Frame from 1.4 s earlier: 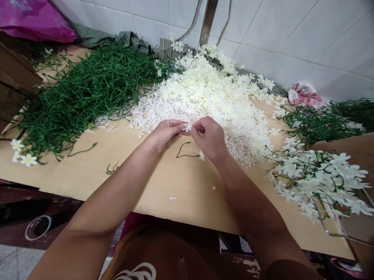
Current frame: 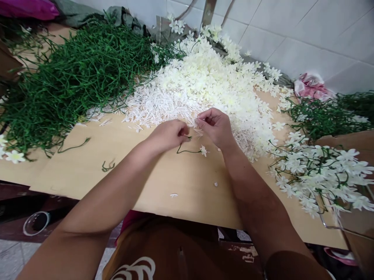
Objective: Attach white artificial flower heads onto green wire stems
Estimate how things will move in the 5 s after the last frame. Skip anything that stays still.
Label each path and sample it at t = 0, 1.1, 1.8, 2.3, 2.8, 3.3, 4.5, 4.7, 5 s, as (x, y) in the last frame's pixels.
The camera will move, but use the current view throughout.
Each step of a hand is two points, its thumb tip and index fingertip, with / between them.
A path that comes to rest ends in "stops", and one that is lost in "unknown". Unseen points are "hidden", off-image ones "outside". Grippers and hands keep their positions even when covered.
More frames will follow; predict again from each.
green wire stem with a white flower: (182, 151) (178, 139) (179, 138) (176, 139) (174, 140) (177, 139) stops
white artificial flower head: (196, 124) (191, 124) (190, 127) (191, 127) (190, 131) (192, 126) (194, 127) (193, 127) (192, 130)
left hand: (190, 139)/(187, 136) (188, 126)/(187, 124) (189, 126)/(188, 126) (193, 127)/(188, 125) (193, 132)/(187, 129) (193, 124)/(188, 131) (194, 125)/(187, 135) stops
right hand: (193, 120)/(200, 120) (186, 127)/(193, 124) (185, 127)/(192, 126) (187, 129)/(194, 127) (184, 133)/(193, 132) (187, 127)/(193, 127) (191, 130)/(196, 128) stops

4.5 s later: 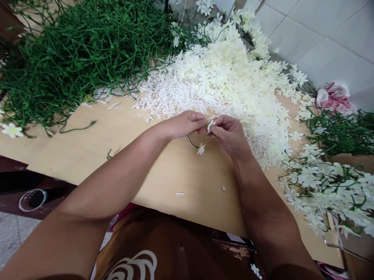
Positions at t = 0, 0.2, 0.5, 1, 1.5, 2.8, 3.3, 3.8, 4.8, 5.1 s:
green wire stem with a white flower: (190, 138) (190, 138) (190, 138) (190, 139) (191, 138) (193, 139) (199, 142) hidden hidden hidden
left hand: (211, 123)/(202, 132) (210, 123)/(202, 133) (209, 125)/(201, 131) (211, 122)/(200, 132) (211, 122)/(202, 131) (212, 124)/(207, 132) (215, 123)/(209, 132) (211, 122)/(208, 133) (201, 109)/(199, 112) (195, 105)/(193, 108)
right hand: (207, 127)/(213, 127) (205, 128)/(212, 128) (205, 130)/(210, 129) (209, 130)/(208, 126) (206, 125)/(209, 127) (206, 127)/(210, 126) (209, 130)/(220, 128) (311, 126)/(309, 125) (204, 122)/(207, 117) (203, 121)/(199, 122)

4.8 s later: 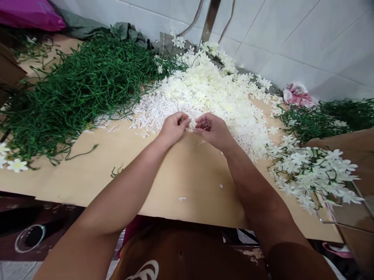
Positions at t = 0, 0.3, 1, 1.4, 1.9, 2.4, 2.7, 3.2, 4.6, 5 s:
left hand: (190, 121)/(188, 123) (184, 118)/(183, 121) (188, 123)/(188, 122) (187, 122)/(187, 121) (192, 126)/(195, 127) (187, 119)/(186, 123) (186, 122)/(188, 118) (186, 125)/(189, 118) (192, 129)/(194, 121) (191, 130)/(196, 122)
right hand: (193, 131)/(196, 126) (193, 130)/(190, 131) (199, 122)/(201, 120) (201, 121)/(202, 117) (197, 121)/(203, 121) (202, 118)/(210, 120) (206, 118)/(202, 118) (194, 128)/(197, 126) (196, 128)/(200, 127) (197, 130)/(200, 129)

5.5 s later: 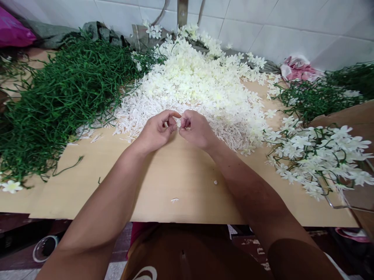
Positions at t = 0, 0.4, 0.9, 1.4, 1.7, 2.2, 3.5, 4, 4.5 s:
left hand: (177, 127)/(181, 118) (178, 128)/(180, 118) (182, 124)/(176, 115) (180, 123)/(174, 120) (177, 124)/(171, 129) (178, 126)/(174, 130) (172, 121)/(170, 121) (173, 122)/(172, 123) (172, 125)/(171, 130)
right hand: (183, 129)/(185, 127) (180, 124)/(184, 123) (178, 122)/(183, 120) (179, 119)/(185, 119) (180, 120)/(185, 120) (178, 123)/(183, 123) (173, 124)/(179, 120) (172, 123)/(180, 127) (166, 130)/(177, 128)

